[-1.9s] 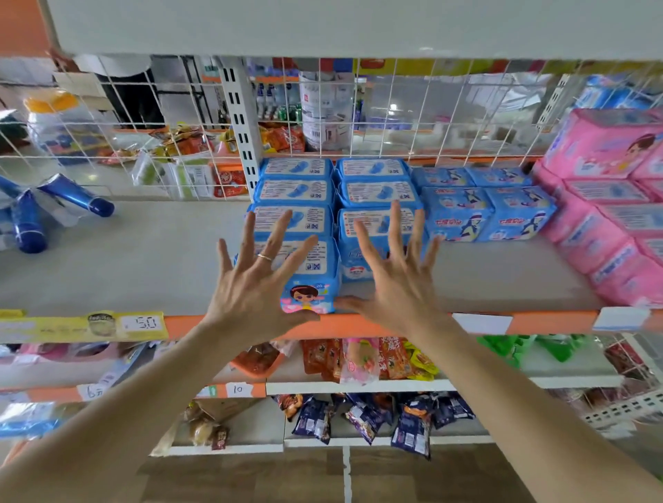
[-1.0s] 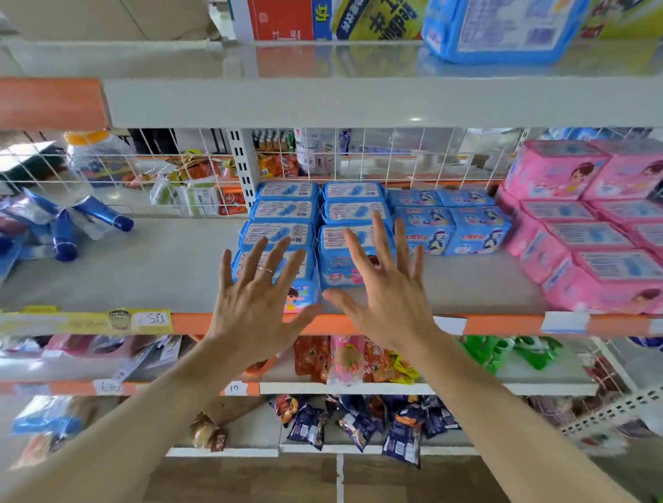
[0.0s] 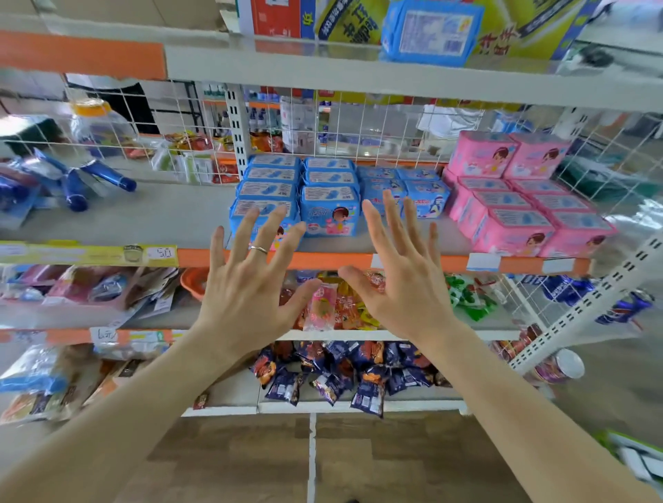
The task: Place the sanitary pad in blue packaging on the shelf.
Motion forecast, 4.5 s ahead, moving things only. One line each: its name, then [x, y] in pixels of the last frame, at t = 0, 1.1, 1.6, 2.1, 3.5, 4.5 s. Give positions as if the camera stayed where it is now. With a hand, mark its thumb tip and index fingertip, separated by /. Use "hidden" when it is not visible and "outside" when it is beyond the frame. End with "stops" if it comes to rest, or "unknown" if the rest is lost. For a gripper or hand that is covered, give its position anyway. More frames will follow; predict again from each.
left hand: [317, 278]/[297, 229] [554, 45]/outside [449, 11]/outside outside outside outside
right hand: [344, 263]/[371, 198] [607, 16]/outside [496, 5]/outside outside outside outside

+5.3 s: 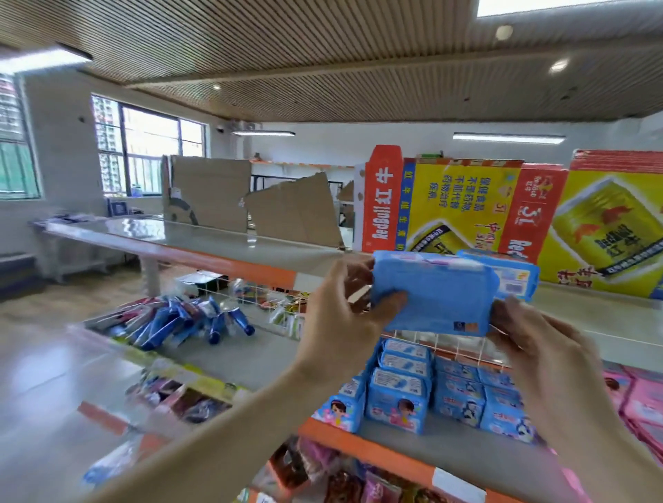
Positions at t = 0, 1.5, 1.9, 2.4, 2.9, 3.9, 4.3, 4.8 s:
small blue sanitary pad pack: [433, 294] [413, 367] [493, 453] [497, 486] [477, 438] [519, 441] [512, 435] [511, 433]
left hand: [403, 297]/[384, 275] [386, 376]/[388, 339] [473, 469]/[468, 426] [480, 502]/[471, 458] [460, 446]/[448, 407] [504, 449]/[492, 425] [496, 440]/[481, 420] [500, 438]/[485, 422]
right hand: [504, 302]/[483, 310] [449, 392]/[450, 368] [532, 489]/[528, 471] outside/[531, 500] [497, 468]/[499, 442] [536, 455]/[544, 451] [529, 450]/[534, 447] [529, 449]/[532, 446]

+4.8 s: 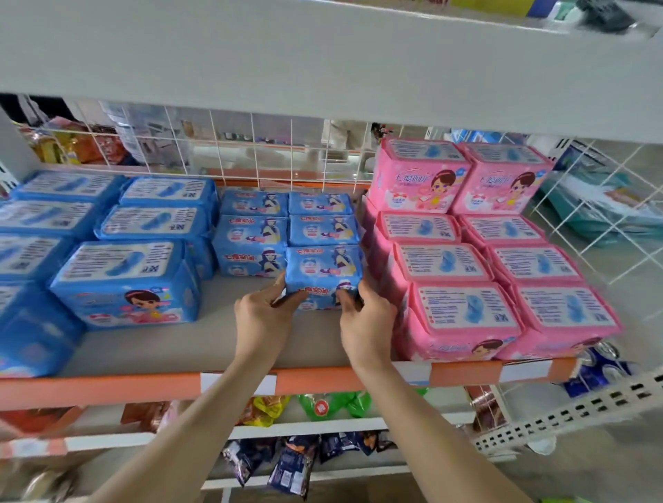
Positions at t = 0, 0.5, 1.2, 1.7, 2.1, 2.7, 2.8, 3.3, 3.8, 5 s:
left hand: [305, 291]/[289, 271] [307, 294]/[291, 270] [260, 261]/[235, 249] [258, 268]/[247, 255] [299, 271]/[295, 262] [302, 271]/[298, 273] [282, 277]/[269, 270] outside outside [108, 294]/[145, 242]
right hand: [341, 291]/[345, 286] [343, 292]/[346, 285] [332, 297]/[365, 242] [329, 293]/[351, 239] [336, 285]/[361, 240] [342, 276]/[359, 235] [337, 287]/[368, 239] [163, 280]/[209, 255] [151, 285]/[170, 259] [143, 242]/[196, 232]

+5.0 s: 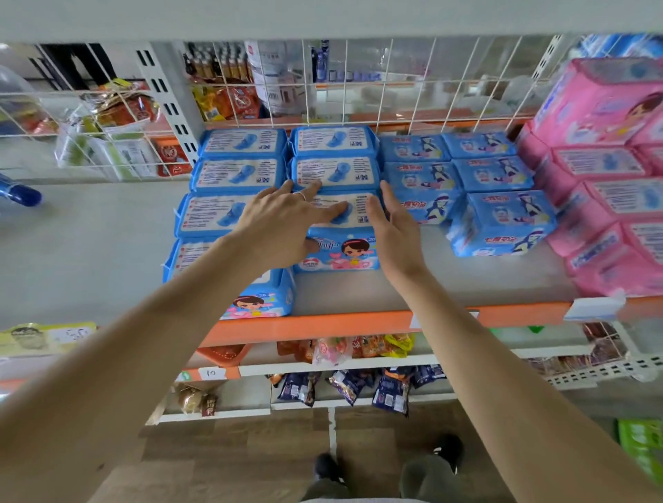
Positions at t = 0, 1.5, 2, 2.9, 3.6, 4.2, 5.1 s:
left hand: [326, 244]/[350, 194] [328, 313]/[299, 238] [616, 355]/[563, 260] outside outside outside/[604, 289] unknown
right hand: [367, 193]/[381, 182] [381, 263]/[396, 201] outside outside outside outside unknown

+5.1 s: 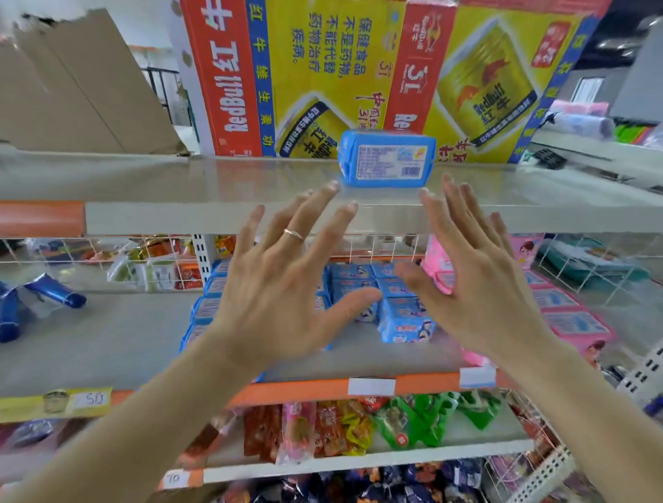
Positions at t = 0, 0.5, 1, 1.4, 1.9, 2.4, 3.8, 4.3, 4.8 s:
large blue sanitary pad pack with cartoon girl: [386, 160] [386, 160] [386, 160] [381, 159] [397, 114] [401, 192] [459, 356] [419, 359] [379, 362]
left hand: [377, 281]/[346, 209] [401, 188]/[372, 142] [391, 120]/[361, 103] [366, 128]/[357, 148] [385, 113]/[380, 116] [361, 209]/[354, 170] [461, 360]/[463, 378] unknown
right hand: [402, 262]/[427, 188] [438, 174]/[459, 115] [424, 124]/[440, 85] [416, 127]/[409, 129] [437, 118]/[441, 104] [450, 217]/[460, 173] [504, 342]/[497, 357] unknown

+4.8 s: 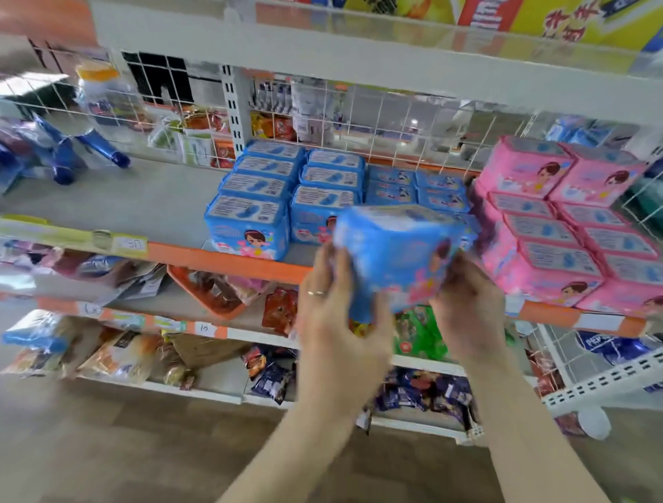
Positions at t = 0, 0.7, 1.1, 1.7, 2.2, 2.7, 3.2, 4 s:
large blue sanitary pad pack with cartoon girl: [397, 257] [305, 251] [308, 265] [382, 281] [453, 263] [419, 258] [327, 253] [316, 252]
left hand: [388, 292]/[362, 251] [267, 274]/[272, 268] [299, 259]/[298, 255] [337, 269]/[352, 264] [436, 261]/[413, 250] [385, 286]/[374, 252] [295, 256]/[291, 233] [287, 252]/[287, 238]
right hand: [427, 269]/[426, 254] [355, 244]/[345, 238] [325, 305]/[345, 274] [403, 321]/[399, 307] [485, 272]/[491, 261] [448, 278]/[462, 245] [359, 262]/[363, 245] [344, 263]/[348, 255]

